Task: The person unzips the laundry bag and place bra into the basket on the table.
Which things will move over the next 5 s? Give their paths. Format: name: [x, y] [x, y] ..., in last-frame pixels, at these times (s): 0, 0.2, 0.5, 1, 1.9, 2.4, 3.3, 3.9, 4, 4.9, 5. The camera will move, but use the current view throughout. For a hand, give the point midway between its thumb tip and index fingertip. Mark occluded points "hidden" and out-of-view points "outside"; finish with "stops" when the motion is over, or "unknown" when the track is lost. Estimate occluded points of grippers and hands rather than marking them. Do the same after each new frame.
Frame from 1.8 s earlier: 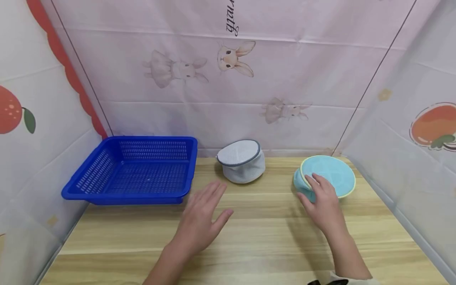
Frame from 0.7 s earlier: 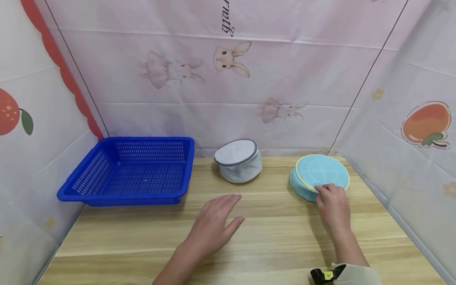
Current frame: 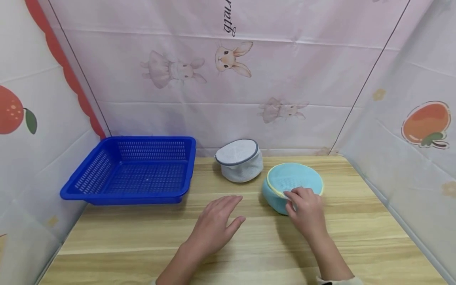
light blue mesh laundry bag: [293, 187] [283, 191] [270, 193] [257, 196] [246, 198] [244, 199] [244, 199] [244, 199] stops
left hand: [240, 207] [240, 207] [240, 206] [241, 208] [227, 206] [226, 205] [234, 209] [233, 210] stops
right hand: [284, 196] [273, 201] [259, 205] [244, 208] [237, 211] [239, 210] [238, 209] [235, 210] [234, 210] [244, 208] [245, 208]

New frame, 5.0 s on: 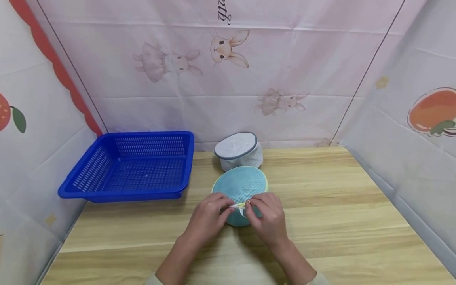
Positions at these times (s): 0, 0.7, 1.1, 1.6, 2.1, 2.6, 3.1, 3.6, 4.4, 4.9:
light blue mesh laundry bag: [239, 194] [239, 195] [235, 196] [234, 197] [233, 198] [232, 199] [232, 200] [232, 200] [237, 202] [236, 201]
right hand: [244, 203] [241, 205] [249, 202] [243, 204] [238, 205] [244, 201] [238, 206] [242, 205] [237, 209] [236, 208]

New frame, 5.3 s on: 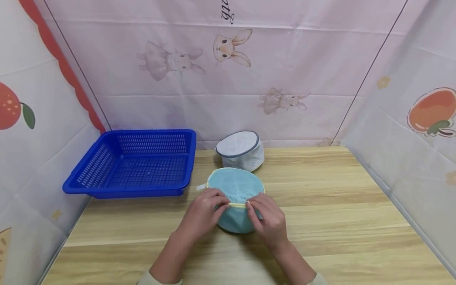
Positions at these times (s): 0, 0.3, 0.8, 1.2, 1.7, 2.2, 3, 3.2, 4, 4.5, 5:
left hand: [227, 205] [227, 206] [239, 209] [227, 208] [230, 207] [238, 208] [222, 206] [229, 208] [237, 210] [223, 207] [235, 210]

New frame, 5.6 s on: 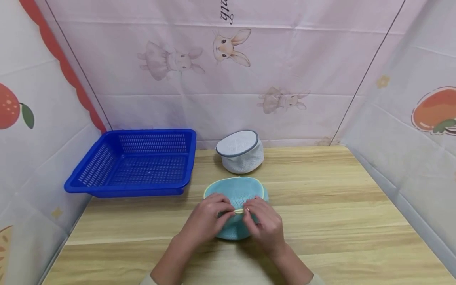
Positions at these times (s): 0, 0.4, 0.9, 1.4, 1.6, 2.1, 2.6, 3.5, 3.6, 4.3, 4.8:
left hand: [232, 213] [225, 212] [237, 214] [230, 214] [225, 212] [226, 214] [237, 215] [238, 225] stops
right hand: [242, 209] [248, 205] [237, 211] [248, 204] [252, 202] [246, 205] [237, 210] [252, 196] [251, 196] [248, 199] [252, 193]

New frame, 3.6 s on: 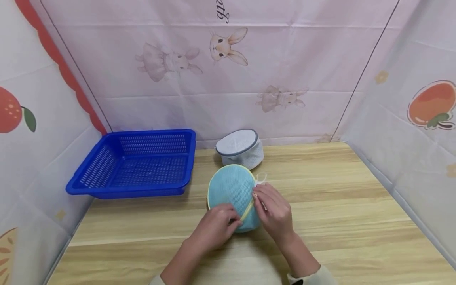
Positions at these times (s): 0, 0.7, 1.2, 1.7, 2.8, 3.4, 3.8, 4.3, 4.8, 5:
light blue mesh laundry bag: [234, 197] [233, 200] [235, 199] [234, 198] [232, 200] [231, 200] [230, 201] [227, 203] stops
left hand: [238, 223] [240, 221] [237, 222] [227, 219] [233, 210] [227, 208] [217, 195] [215, 188] stops

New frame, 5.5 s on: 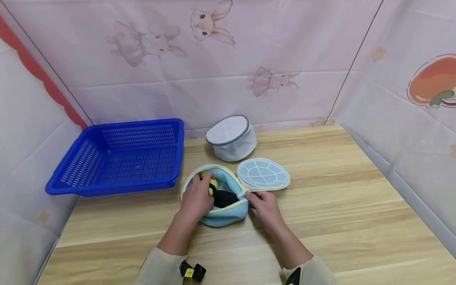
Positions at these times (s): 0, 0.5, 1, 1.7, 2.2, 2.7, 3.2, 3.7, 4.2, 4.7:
yellow and black rolled garment: [208, 183] [210, 182] [215, 180] [154, 151] [160, 169] stops
black rolled garment: [224, 199] [224, 199] [224, 199] [224, 199] [224, 199] [224, 199] [232, 201] [234, 202] [236, 201] [231, 184]
left hand: [209, 187] [212, 186] [216, 181] [152, 150] [160, 162] [192, 165] [231, 198] [233, 202] [231, 202] [227, 183]
right hand: [241, 192] [242, 192] [246, 189] [246, 189] [246, 190] [246, 189] [246, 189] [248, 188] [247, 187] [251, 186]

